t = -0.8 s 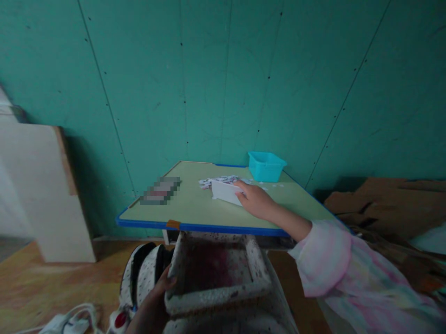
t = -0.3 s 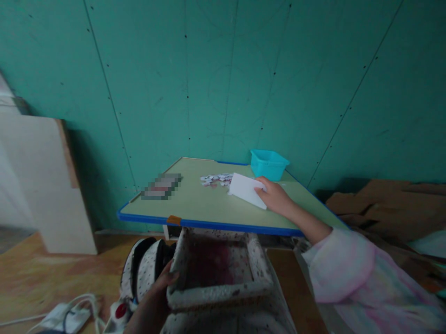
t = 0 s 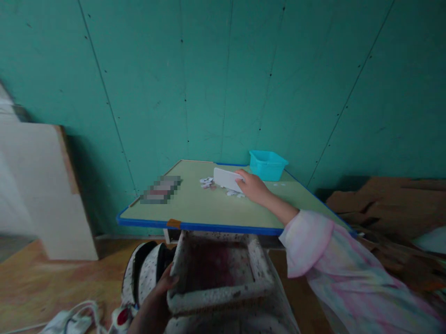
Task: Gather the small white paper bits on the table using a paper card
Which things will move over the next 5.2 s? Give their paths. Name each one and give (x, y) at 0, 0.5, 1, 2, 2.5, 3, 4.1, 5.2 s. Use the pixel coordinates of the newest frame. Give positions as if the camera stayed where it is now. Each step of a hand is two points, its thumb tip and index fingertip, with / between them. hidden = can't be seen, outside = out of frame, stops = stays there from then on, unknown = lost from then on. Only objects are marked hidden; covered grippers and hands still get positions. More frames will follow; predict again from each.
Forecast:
white paper card: (228, 179) (227, 191) (226, 202) (233, 201) (216, 205) (223, 201) (227, 190) (234, 197)
pile of small white paper bits: (223, 187) (224, 179) (231, 184) stops
right hand: (238, 180)/(234, 175) (238, 190)/(232, 184) (240, 201)/(233, 197) (247, 202)/(240, 197) (232, 207)/(224, 202) (238, 202)/(231, 197) (236, 187)/(232, 181) (241, 191)/(237, 185)

